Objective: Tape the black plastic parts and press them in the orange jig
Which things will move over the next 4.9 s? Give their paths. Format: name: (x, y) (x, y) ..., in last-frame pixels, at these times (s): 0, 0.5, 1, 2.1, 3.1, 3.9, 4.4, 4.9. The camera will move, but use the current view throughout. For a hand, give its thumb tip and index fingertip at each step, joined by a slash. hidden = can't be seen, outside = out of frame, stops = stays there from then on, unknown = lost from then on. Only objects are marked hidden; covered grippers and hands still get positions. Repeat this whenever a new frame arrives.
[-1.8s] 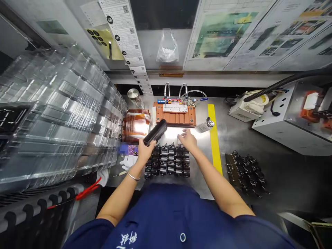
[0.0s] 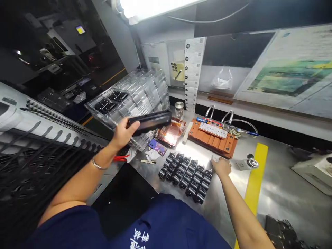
long black plastic part: (149, 122) (139, 85) (144, 83) (146, 83) (146, 83) hidden hidden hidden
amber tape strip: hidden hidden hidden (166, 137) (173, 148) hidden hidden hidden
left hand: (141, 123)/(137, 120) (137, 90)/(134, 84) (139, 81)/(142, 82) (158, 132)/(158, 136) (171, 149)/(171, 154) outside outside unknown
right hand: (212, 158)/(218, 158) (180, 143)/(181, 138) (164, 140)/(165, 135) (167, 139)/(168, 140) (174, 149)/(172, 151) unknown

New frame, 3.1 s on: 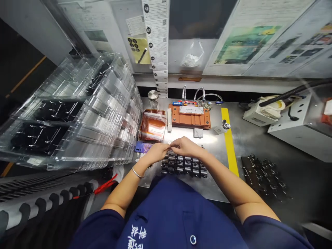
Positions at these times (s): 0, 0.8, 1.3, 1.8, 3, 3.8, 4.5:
amber tape strip: (170, 147) outside hidden hidden (214, 123) (194, 108) (194, 108)
left hand: (169, 149)/(170, 153) (268, 219)/(268, 220) outside/(323, 238) unknown
right hand: (173, 148)/(170, 150) outside outside outside (219, 136)/(216, 139) (204, 115)/(205, 116) (204, 114)/(205, 115)

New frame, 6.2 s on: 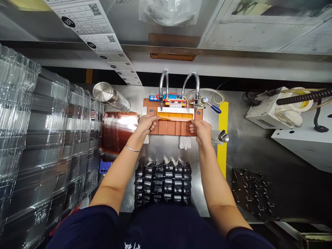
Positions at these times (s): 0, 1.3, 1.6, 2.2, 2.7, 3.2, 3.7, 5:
long black plastic part: (186, 183) (190, 177) (176, 137) (176, 116) (176, 116) (176, 117) (175, 118) (176, 132)
small white wiping cloth: (185, 142) (185, 142) (185, 142) (185, 142) (185, 142) (185, 142) (182, 146) (172, 151)
blue-handled jig lever: (216, 109) (216, 109) (216, 109) (215, 108) (220, 91) (221, 100) (218, 100) (218, 100)
left hand: (161, 117)/(155, 119) (122, 139)/(114, 131) (164, 147)/(163, 137) (165, 125)/(166, 120) (166, 125)/(166, 120) (166, 125)/(165, 120) (165, 124)/(158, 112) (162, 134)/(155, 128)
right hand: (191, 120)/(194, 123) (194, 185)/(195, 178) (183, 148)/(177, 141) (216, 112)/(216, 108) (221, 94)/(215, 90) (222, 104)/(219, 101) (180, 150)/(183, 141) unknown

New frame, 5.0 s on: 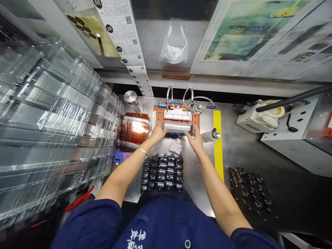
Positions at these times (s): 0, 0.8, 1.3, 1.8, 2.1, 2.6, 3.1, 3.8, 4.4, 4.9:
long black plastic part: (178, 129) (150, 170) outside outside stops
amber tape strip: hidden hidden hidden hidden (123, 146) (143, 145) (162, 152) (144, 142) (135, 153) (180, 143)
left hand: (168, 128)/(163, 124) (123, 200)/(126, 193) outside (99, 195)/(105, 188) (114, 148)/(120, 150) (147, 156)/(150, 155) (165, 161)/(168, 161) (140, 152)/(140, 152) (144, 158)/(145, 157) (117, 143)/(119, 142)

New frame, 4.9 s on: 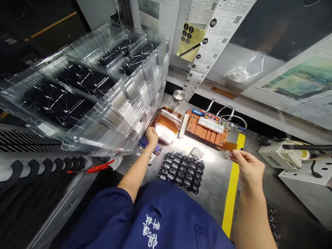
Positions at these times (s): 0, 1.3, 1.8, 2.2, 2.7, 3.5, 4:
amber tape strip: (229, 147) (237, 151) (218, 132) (214, 126) stops
left hand: (152, 130)/(154, 129) (247, 135)/(248, 137) (207, 128)/(202, 129) (201, 123)/(199, 124) (200, 122)/(198, 122) (200, 122)/(198, 122) (197, 123)/(196, 127)
right hand: (230, 149)/(231, 151) (239, 157)/(232, 157) (229, 137)/(228, 139) (222, 134)/(225, 136) (221, 133)/(224, 135) (220, 132)/(222, 135) (199, 183)/(198, 181)

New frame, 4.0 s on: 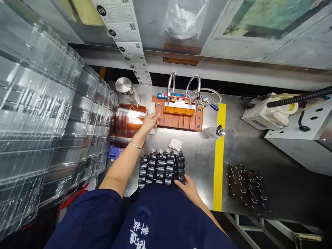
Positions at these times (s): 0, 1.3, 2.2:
long black plastic part: (180, 168) (181, 113) (178, 157)
blue-handled jig lever: (214, 107) (218, 99) (242, 123)
left hand: (160, 113)/(160, 119) (174, 117)/(176, 115) (160, 176)/(169, 177)
right hand: (177, 182)/(178, 176) (218, 100)/(218, 99) (159, 192)/(156, 181)

